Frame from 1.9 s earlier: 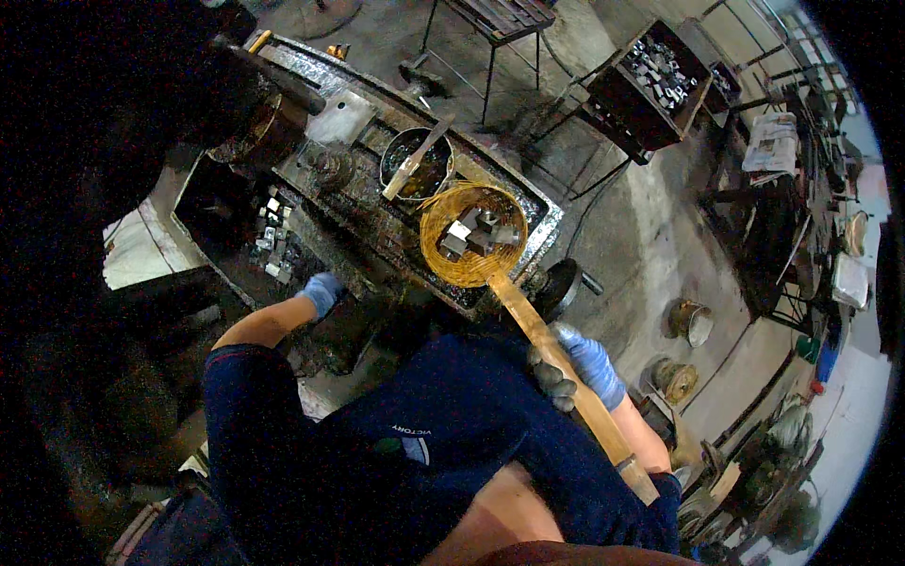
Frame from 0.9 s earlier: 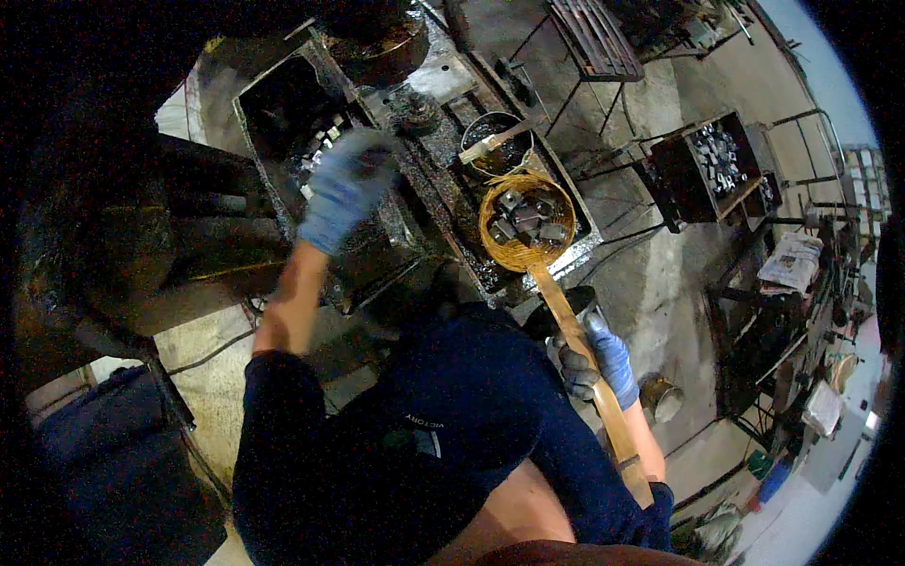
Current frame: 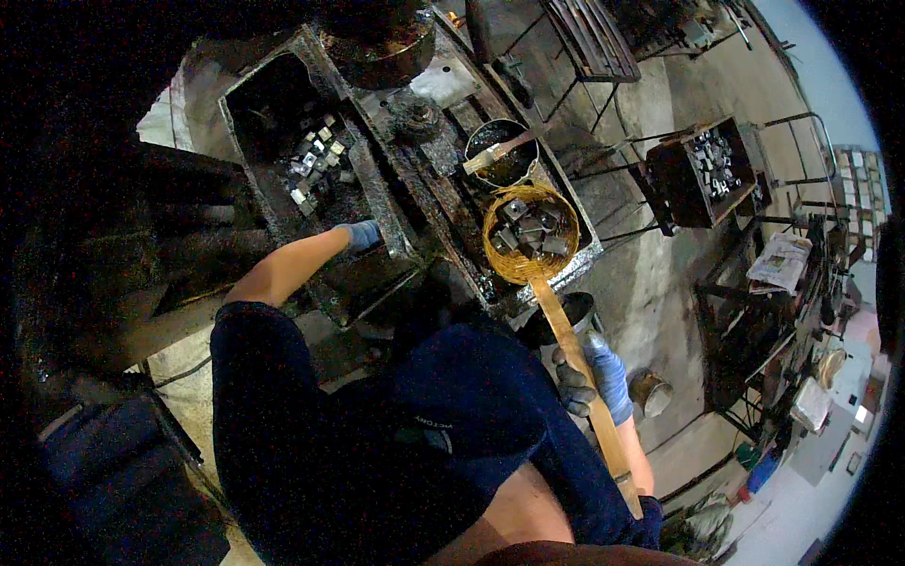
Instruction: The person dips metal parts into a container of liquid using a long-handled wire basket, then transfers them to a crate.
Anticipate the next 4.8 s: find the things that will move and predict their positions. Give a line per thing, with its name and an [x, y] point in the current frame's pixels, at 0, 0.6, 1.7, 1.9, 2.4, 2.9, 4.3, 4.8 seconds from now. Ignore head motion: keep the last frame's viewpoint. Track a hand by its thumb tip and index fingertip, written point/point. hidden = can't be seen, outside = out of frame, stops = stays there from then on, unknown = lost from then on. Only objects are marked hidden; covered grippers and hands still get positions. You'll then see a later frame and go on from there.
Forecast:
left hand: [374, 243]/[377, 233] [379, 215]/[377, 209] [514, 250]/[529, 227] [474, 203]/[478, 171] [336, 160]/[324, 130] [329, 166]/[320, 135] [336, 143]/[314, 136] [540, 238]/[535, 207]

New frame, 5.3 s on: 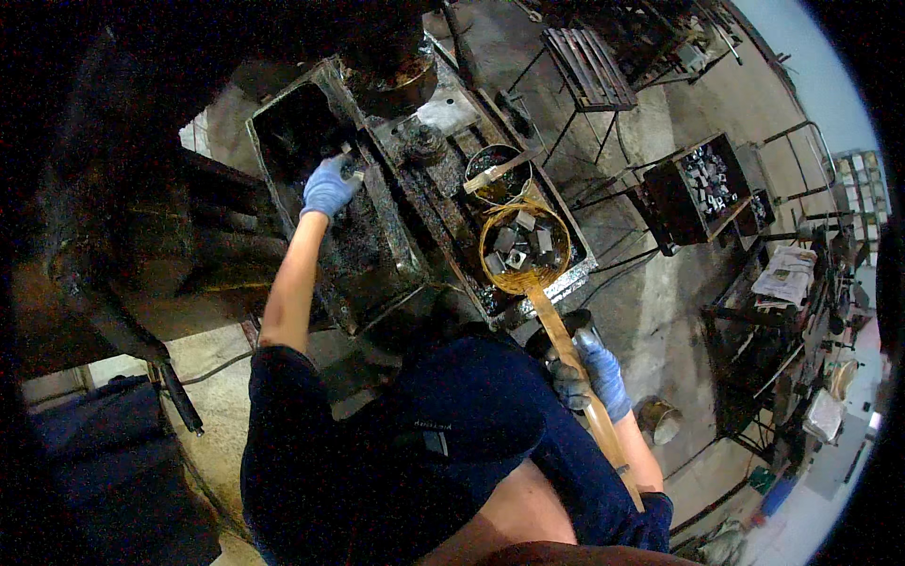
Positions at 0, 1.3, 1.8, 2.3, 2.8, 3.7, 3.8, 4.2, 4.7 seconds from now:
pile of small square metal parts: [523, 243] [525, 243] [524, 244] [524, 244] [525, 244] [526, 243] [527, 243] [531, 245] [545, 240]
left hand: [358, 175]/[345, 155] [345, 209]/[348, 180] [345, 201]/[350, 184] [349, 192]/[335, 170] [353, 198]/[343, 173] [335, 176]/[321, 166] [331, 166]/[315, 160] [464, 242]/[465, 208] [539, 280]/[563, 253]

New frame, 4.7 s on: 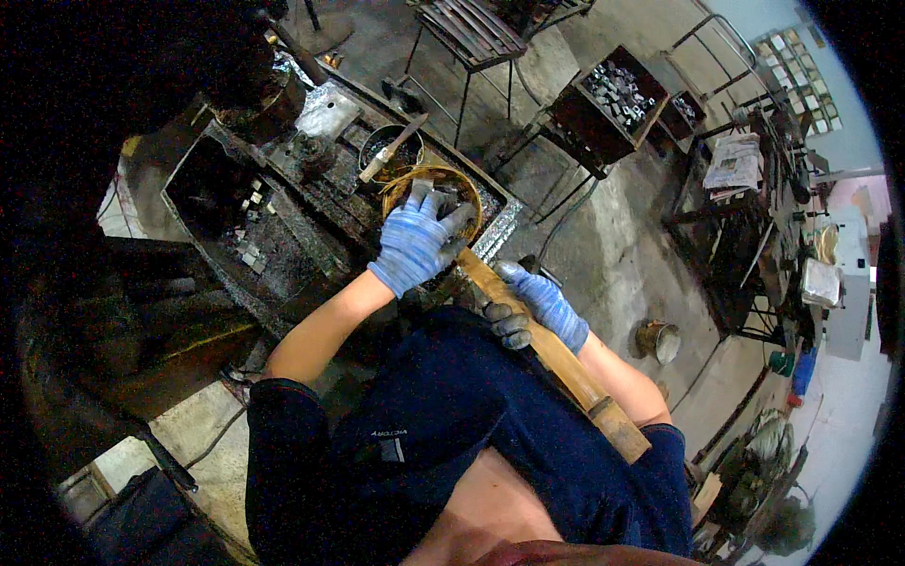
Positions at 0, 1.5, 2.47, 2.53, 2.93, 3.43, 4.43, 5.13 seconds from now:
pile of small square metal parts: [443, 198] [432, 212] [429, 214] [432, 213] [436, 215] [430, 210] [451, 210] [428, 214]
left hand: [458, 240]/[470, 205] [280, 199]/[267, 194] [279, 204]/[261, 192] [278, 203]/[260, 193] [272, 198]/[262, 196] [256, 201]/[247, 189] [445, 221]/[467, 196] [455, 314]/[461, 299]
right hand: [505, 263]/[484, 301] [512, 276]/[492, 308] [513, 280]/[491, 312] [513, 279]/[490, 311] [519, 282]/[493, 313] [506, 270]/[491, 303] [512, 266]/[497, 304] [517, 312]/[498, 340]

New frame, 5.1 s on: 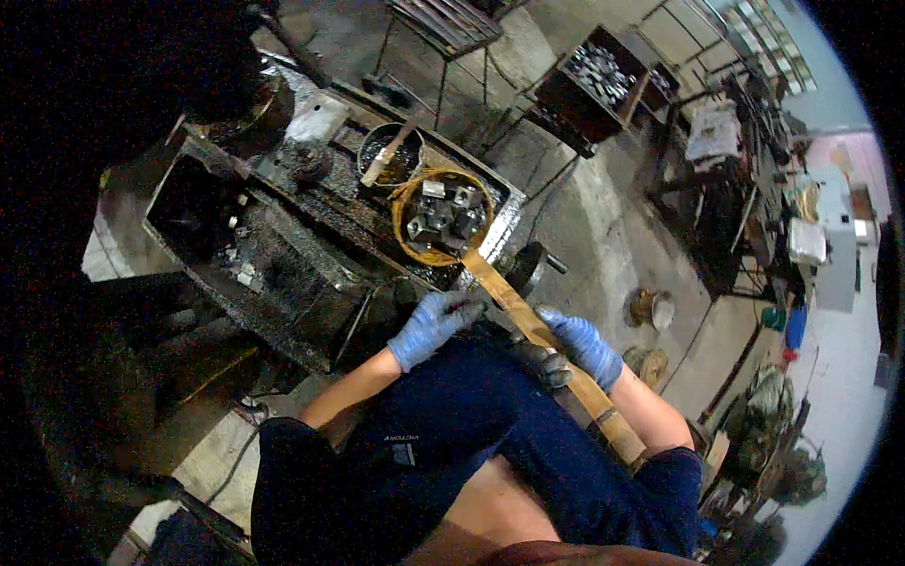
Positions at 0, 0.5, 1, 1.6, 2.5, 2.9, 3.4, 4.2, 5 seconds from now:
long-handled wire basket: [443, 221] [487, 233] [694, 354] [704, 439] [627, 417] [631, 414] [615, 414] [624, 412] [625, 411]
pile of small square metal parts: [443, 216] [487, 230] [696, 352] [705, 438] [628, 417] [631, 416] [615, 416] [624, 413] [625, 411]
open metal bucket: hidden [654, 452] [654, 452] [654, 452] [655, 428] [648, 428] stops
left hand: [476, 313]/[479, 296] [521, 288]/[539, 281] [661, 366]/[656, 376] [699, 376]/[694, 384] [650, 409]/[652, 406] stops
right hand: [542, 306]/[526, 335] [553, 346]/[540, 372] [666, 444]/[652, 449] [667, 470]/[659, 459] [606, 420]/[595, 417] [603, 419]/[600, 406] [590, 409]/[575, 407] [596, 412]/[586, 406] [595, 412]/[590, 402]

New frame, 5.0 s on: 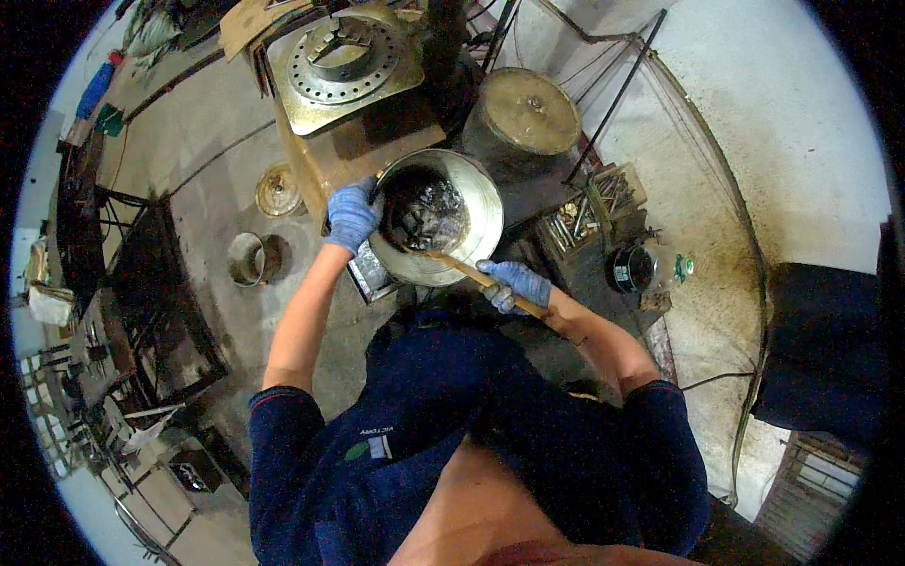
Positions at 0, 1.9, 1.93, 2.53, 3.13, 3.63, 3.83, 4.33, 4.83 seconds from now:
long-handled wire basket: [424, 221] [421, 220] [420, 218] [424, 221] [420, 211] [412, 215] [417, 214] [395, 214] [405, 211]
pile of small square metal parts: [424, 221] [421, 219] [420, 217] [423, 218] [419, 210] [412, 213] [417, 213] [393, 210] [403, 207]
open metal bucket: [436, 216] [428, 212] [428, 210] [432, 208] [421, 204] [421, 205] [420, 207] [403, 198] [394, 187]
left hand: [380, 197]/[375, 187] [375, 194]/[370, 183] [374, 194]/[369, 183] [379, 192]/[373, 181] [374, 190]/[368, 179] [373, 186]/[367, 180] [372, 187]/[365, 181] [356, 191]/[352, 184] [347, 186]/[343, 179]
right hand: [480, 265]/[482, 285] [485, 252]/[482, 274] [484, 254]/[482, 275] [473, 269]/[480, 280] [481, 254]/[497, 264] [479, 245]/[474, 265] [473, 249]/[477, 266] [455, 235]/[451, 252] [495, 291]/[492, 316]

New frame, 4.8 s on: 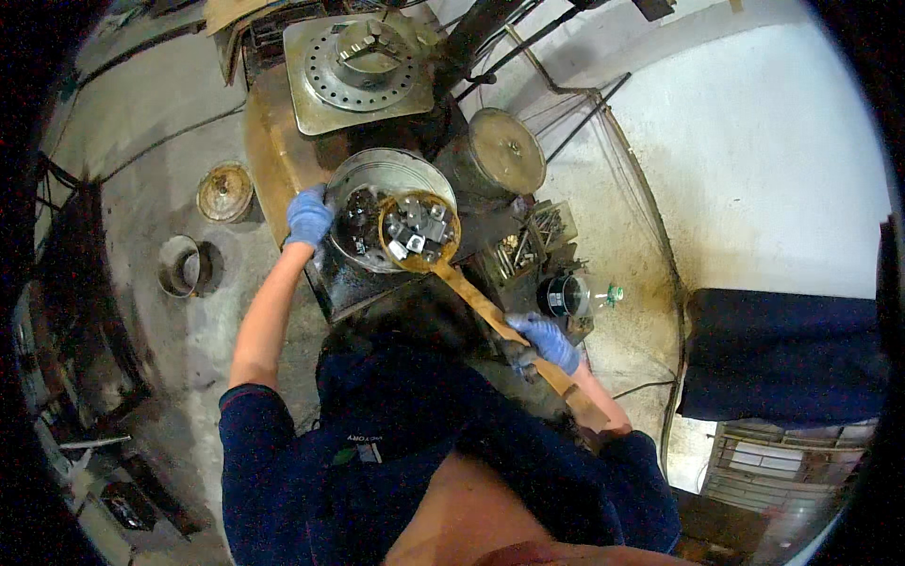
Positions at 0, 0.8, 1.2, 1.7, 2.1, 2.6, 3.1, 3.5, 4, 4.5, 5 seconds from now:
long-handled wire basket: [420, 233] [456, 241] [464, 244] [459, 243] [435, 238] [426, 237] [431, 236] [424, 235] [429, 237] [426, 236] [421, 236]
pile of small square metal parts: [419, 229] [456, 238] [464, 241] [458, 240] [435, 234] [424, 234] [429, 233] [422, 232] stops
left hand: [333, 197]/[328, 190] [315, 179]/[310, 177] [316, 179]/[310, 179] [318, 183]/[310, 181] [317, 185]/[313, 180] [334, 183]/[325, 181] stops

